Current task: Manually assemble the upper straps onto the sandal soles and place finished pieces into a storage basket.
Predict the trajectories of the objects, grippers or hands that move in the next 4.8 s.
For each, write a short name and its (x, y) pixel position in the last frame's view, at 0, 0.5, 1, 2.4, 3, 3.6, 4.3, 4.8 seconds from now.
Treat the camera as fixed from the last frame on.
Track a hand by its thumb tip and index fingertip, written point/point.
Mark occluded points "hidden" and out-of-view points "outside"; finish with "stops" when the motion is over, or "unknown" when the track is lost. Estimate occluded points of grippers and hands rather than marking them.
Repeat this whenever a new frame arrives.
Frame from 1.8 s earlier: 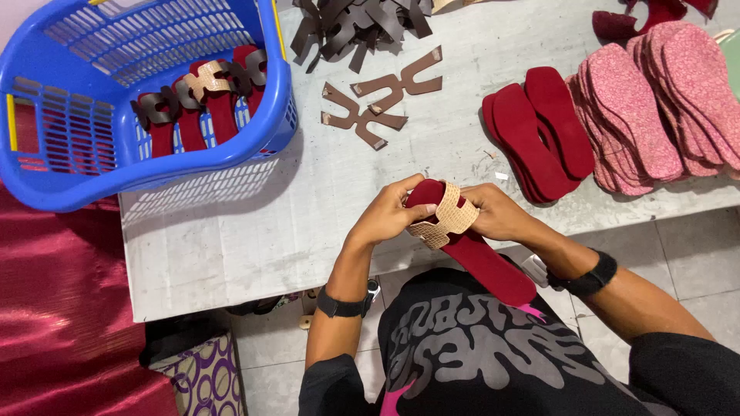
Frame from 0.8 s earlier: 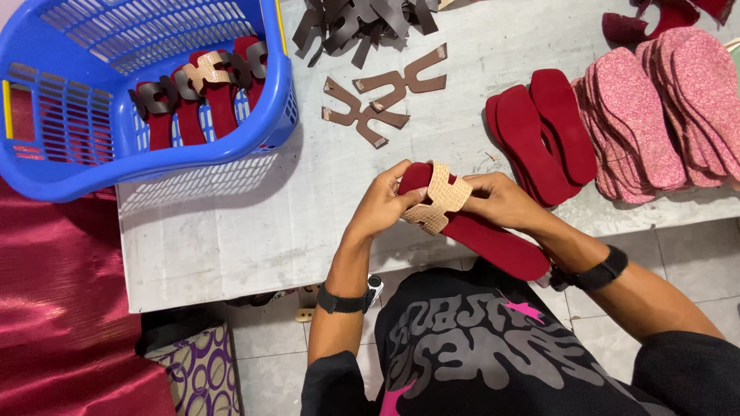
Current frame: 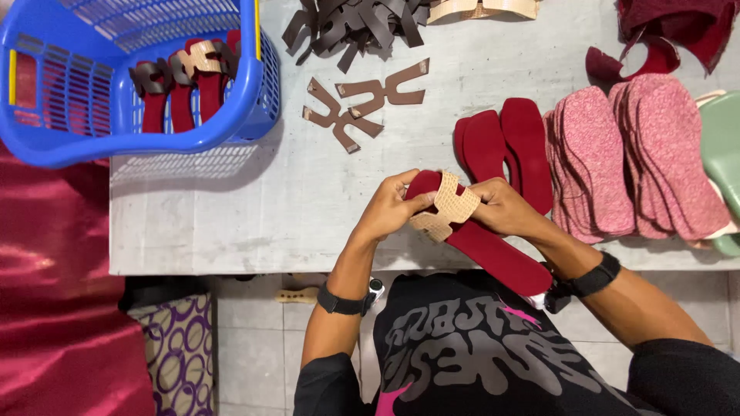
red sandal with beige strap: (476, 239) (495, 236) (495, 242) (263, 205) (152, 143) (54, 35) (174, 90) (183, 99)
left hand: (436, 197)/(441, 183) (455, 198)/(460, 179) (453, 204)/(458, 185) (221, 173)/(232, 160) (66, 95)/(109, 100) outside outside/(14, 106) (8, 124)/(22, 115)
right hand: (458, 203)/(462, 215) (471, 202)/(462, 206) (470, 205)/(458, 200) (259, 175)/(263, 174) (172, 112)/(169, 112) outside (178, 69)/(181, 67) (187, 86)/(191, 85)

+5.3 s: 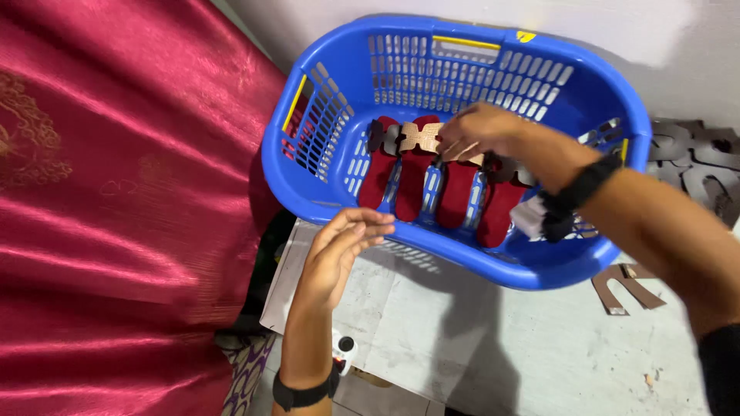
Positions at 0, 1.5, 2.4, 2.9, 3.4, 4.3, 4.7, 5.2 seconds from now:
red sandal sole: outside outside outside outside outside (730, 410) (712, 387) outside
left hand: (360, 226)/(378, 217) outside outside outside outside outside outside/(733, 367) outside
right hand: (445, 137)/(440, 140) outside outside outside outside outside outside outside

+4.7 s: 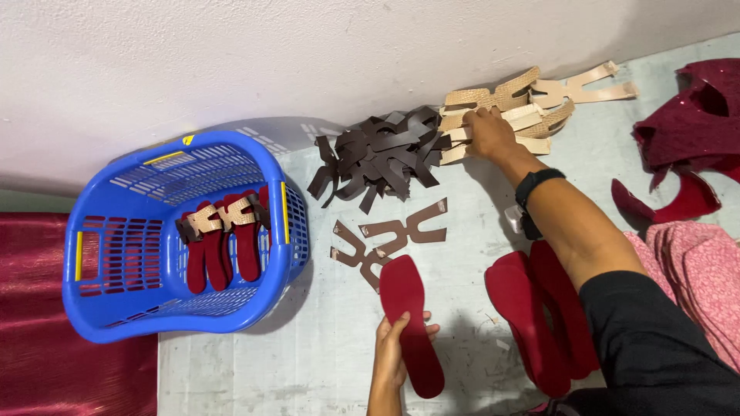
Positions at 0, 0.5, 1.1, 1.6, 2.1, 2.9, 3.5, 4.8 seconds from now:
red sandal sole: (410, 325) (423, 319) (446, 315) (449, 328) (453, 349) outside (502, 410) outside
beige H-shaped strap: (490, 125) (484, 129) (494, 231) (459, 288) (455, 320) (488, 386) (509, 398) outside
left hand: (406, 313)/(411, 304) (420, 306)/(429, 296) (428, 298)/(450, 288) (383, 327)/(442, 299) (424, 336)/(448, 321) (474, 382)/(484, 368) (457, 390)/(425, 357) (471, 406)/(455, 366)
right hand: (468, 150)/(466, 124) (482, 138)/(478, 132) (528, 229)/(525, 211) (492, 303)/(485, 298) (488, 333)/(481, 326) (485, 404)/(483, 378) (514, 401)/(509, 366) (499, 384)/(491, 362)

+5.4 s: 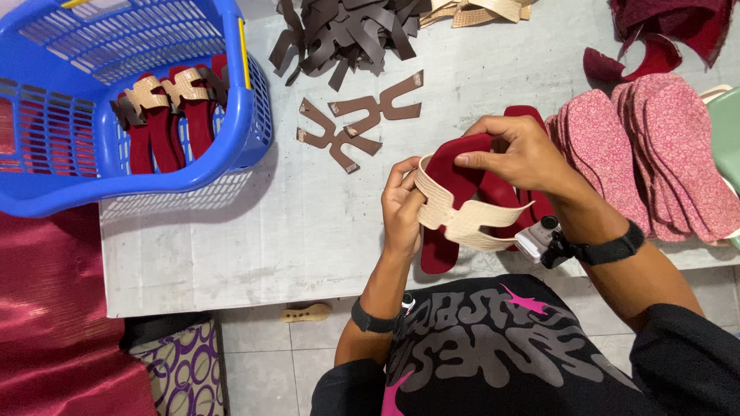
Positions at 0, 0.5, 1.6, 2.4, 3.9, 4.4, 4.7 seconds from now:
red sandal sole: (451, 208) (447, 206) (444, 173) (447, 200) (454, 219) (445, 239) (436, 250)
beige H-shaped strap: (452, 217) (454, 217) (454, 182) (459, 189) (473, 203) (468, 217) (459, 225)
left hand: (426, 185)/(425, 159) (440, 173)/(434, 161) (435, 151)/(427, 143) (444, 158)/(440, 144) (461, 174)/(464, 170) (454, 189)/(461, 185) (446, 198)/(451, 195)
right hand: (460, 159)/(460, 149) (451, 171)/(465, 152) (485, 132)/(490, 116) (493, 155)/(479, 138) (477, 173)/(470, 165) (470, 193)/(459, 185) (462, 199)/(454, 193)

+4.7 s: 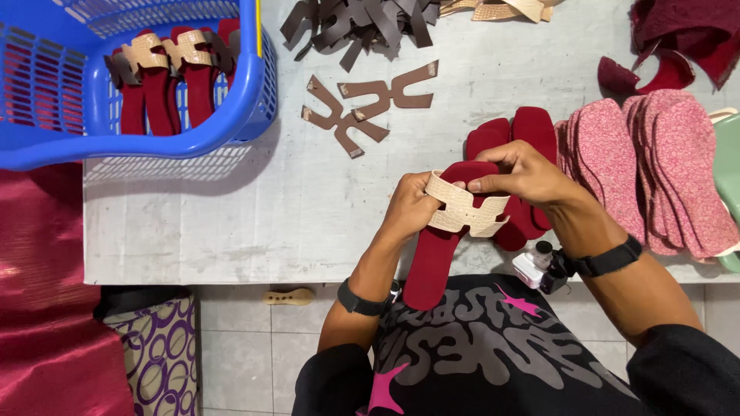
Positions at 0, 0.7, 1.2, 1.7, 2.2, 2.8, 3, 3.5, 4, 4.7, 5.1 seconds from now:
red sandal sole: (443, 237) (361, 214) (343, 230) (325, 251) (328, 258) (341, 256) (352, 254) (372, 257) (387, 259) stops
beige H-shaped strap: (468, 214) (357, 187) (321, 202) (316, 219) (318, 227) (335, 233) (348, 228) (372, 231) (389, 235) (387, 241) (385, 240)
left hand: (459, 185)/(464, 184) (335, 181)/(340, 161) (314, 205)/(319, 180) (304, 218)/(307, 196) (307, 225)/(310, 205) (316, 219)/(321, 216) (327, 217)/(332, 214) (346, 220)/(351, 217) (367, 220)/(373, 217) (367, 237)/(369, 213) (365, 235)/(369, 215)
right hand: (474, 188)/(467, 181) (421, 172)/(425, 154) (340, 210)/(333, 188) (338, 237)/(334, 214) (337, 247)/(334, 222) (352, 246)/(351, 220) (357, 241)/(354, 221) (379, 236)/(374, 225) (395, 240)/(387, 231) (388, 234)/(388, 220) (385, 232)/(383, 223)

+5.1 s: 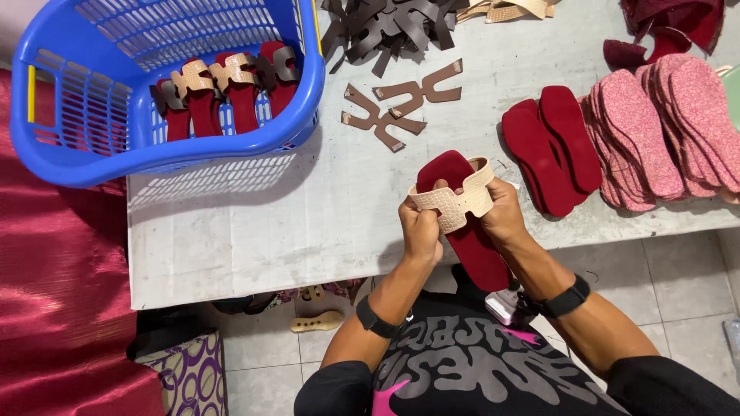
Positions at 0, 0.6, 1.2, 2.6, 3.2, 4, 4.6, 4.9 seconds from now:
red sandal sole: (464, 223) (475, 224) (478, 207) (442, 208) (436, 209) (491, 193) (539, 174) (545, 166)
beige H-shaped strap: (460, 202) (481, 198) (489, 173) (449, 177) (439, 180) (497, 160) (537, 139) (539, 135)
left hand: (437, 202)/(441, 182) (458, 197)/(457, 179) (447, 216)/(435, 193) (418, 198)/(420, 189) (415, 192)/(423, 194) (460, 196)/(459, 169) (518, 162)/(506, 152) (521, 154)/(512, 148)
right hand: (462, 193)/(458, 185) (482, 188)/(471, 180) (491, 169)/(480, 162) (453, 175)/(447, 164) (443, 177)/(440, 167) (502, 156)/(498, 147) (540, 138)/(534, 133) (546, 129)/(539, 125)

